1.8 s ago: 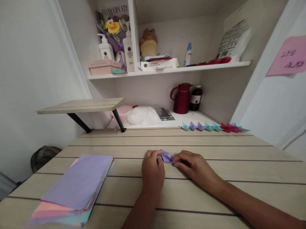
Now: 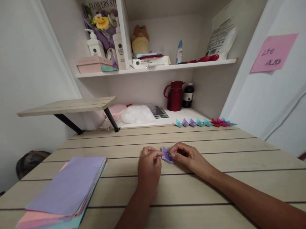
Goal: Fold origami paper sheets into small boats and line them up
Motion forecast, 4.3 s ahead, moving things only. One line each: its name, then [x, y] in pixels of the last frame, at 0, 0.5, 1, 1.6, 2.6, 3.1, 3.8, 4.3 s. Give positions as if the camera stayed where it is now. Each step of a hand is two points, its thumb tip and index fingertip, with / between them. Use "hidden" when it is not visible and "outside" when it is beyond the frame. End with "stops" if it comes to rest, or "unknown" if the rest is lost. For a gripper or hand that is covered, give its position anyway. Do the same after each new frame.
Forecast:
purple origami boat: [167, 155] [167, 156] [167, 155] [166, 154] [166, 157] [166, 158] [171, 161] [169, 161]
left hand: [157, 158]/[165, 155] [160, 160]/[169, 158] [159, 161]/[171, 159] [159, 161]/[171, 159] [159, 160]/[170, 159] [158, 160]/[169, 160] [155, 164]/[165, 160] [158, 170]/[167, 160]
right hand: [173, 154]/[172, 157] [172, 157]/[173, 159] [173, 158]/[172, 160] [173, 159]/[173, 162] [173, 158]/[175, 165] [172, 157]/[175, 165] [179, 160]/[164, 149] [179, 166]/[168, 157]

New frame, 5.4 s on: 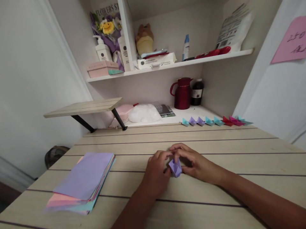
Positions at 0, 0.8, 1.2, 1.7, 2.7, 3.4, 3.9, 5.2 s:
purple origami boat: [175, 167] [176, 179] [174, 178] [185, 174] [184, 170] [181, 170] [181, 171] [184, 163]
left hand: [168, 170]/[174, 158] [165, 167]/[171, 156] [158, 163]/[165, 154] [160, 156]/[164, 154] [171, 173]/[176, 166] [172, 172]/[176, 168] [173, 174]/[175, 164] [180, 172]/[176, 161]
right hand: [181, 169]/[177, 166] [181, 165]/[181, 172] [188, 177]/[170, 168] [192, 168]/[187, 172] [188, 178]/[183, 170] [186, 177]/[183, 171] [188, 178]/[184, 172] [184, 171]/[179, 163]

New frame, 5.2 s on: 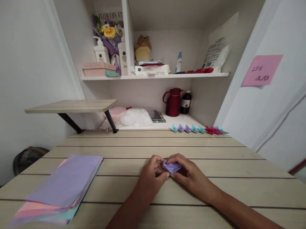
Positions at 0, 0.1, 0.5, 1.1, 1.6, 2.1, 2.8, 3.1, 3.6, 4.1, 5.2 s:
left hand: [167, 175]/[165, 165] [166, 174]/[163, 164] [173, 178]/[170, 167] [172, 180]/[172, 172] [168, 176]/[171, 171] [168, 177]/[173, 174] [169, 180]/[174, 175] [168, 180]/[174, 175] [171, 172]/[172, 167] [159, 176]/[166, 161] [162, 173]/[166, 174]
right hand: [172, 175]/[167, 167] [170, 180]/[166, 167] [175, 172]/[168, 171] [173, 177]/[170, 172] [176, 181]/[170, 175] [171, 176]/[173, 174] [171, 180]/[172, 175] [172, 180]/[171, 177] [171, 183]/[166, 170] [177, 173]/[171, 161] [177, 169]/[176, 171]

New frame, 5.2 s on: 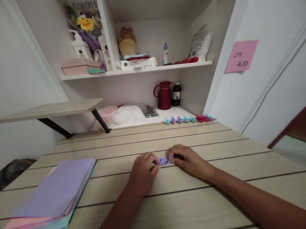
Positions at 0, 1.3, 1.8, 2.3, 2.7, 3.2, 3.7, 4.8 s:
purple origami boat: [164, 161] [165, 162] [166, 161] [163, 153] [163, 153] [165, 150] [164, 149] [168, 150]
left hand: [157, 166]/[160, 166] [158, 164]/[161, 167] [158, 165]/[161, 167] [150, 160]/[151, 148] [148, 158]/[151, 153] [149, 158]/[153, 157] [150, 161]/[155, 162] [154, 161]/[161, 160]
right hand: [171, 160]/[170, 161] [172, 156]/[172, 159] [173, 159]/[168, 156] [172, 156]/[172, 157] [173, 160]/[168, 155] [172, 157]/[172, 160] [180, 147]/[177, 146] [177, 155]/[173, 149]

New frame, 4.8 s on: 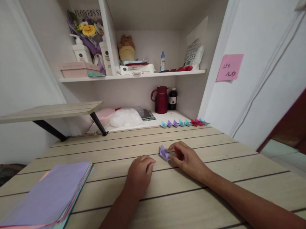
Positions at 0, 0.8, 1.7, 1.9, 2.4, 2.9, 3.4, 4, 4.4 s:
left hand: [151, 164]/[158, 163] [156, 172]/[163, 167] [159, 173]/[167, 173] [159, 173]/[166, 172] [162, 176]/[170, 175] [161, 175]/[170, 175] [149, 169]/[156, 163] [149, 168]/[155, 153] [153, 173]/[166, 162]
right hand: [173, 158]/[169, 152] [178, 152]/[174, 148] [172, 161]/[170, 155] [170, 164]/[167, 156] [170, 162]/[169, 162] [173, 162]/[172, 163] [173, 158]/[171, 160] [175, 154]/[172, 154] [171, 168]/[170, 160]

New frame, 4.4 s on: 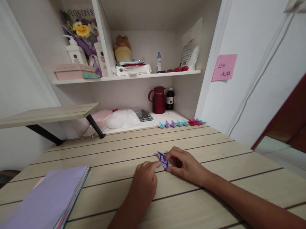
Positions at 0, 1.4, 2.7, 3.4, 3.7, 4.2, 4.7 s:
purple origami boat: [163, 160] [165, 157] [162, 147] [155, 128] stops
left hand: [151, 175]/[164, 164] [159, 178]/[170, 170] [156, 177]/[168, 174] [160, 177]/[167, 175] [160, 178]/[167, 176] [158, 178]/[166, 175] [157, 178]/[166, 175]
right hand: [170, 169]/[168, 162] [169, 171]/[167, 164] [167, 149]/[165, 150] [157, 129]/[157, 130] [157, 129]/[157, 130] [157, 129]/[157, 129] [156, 130]/[157, 127]

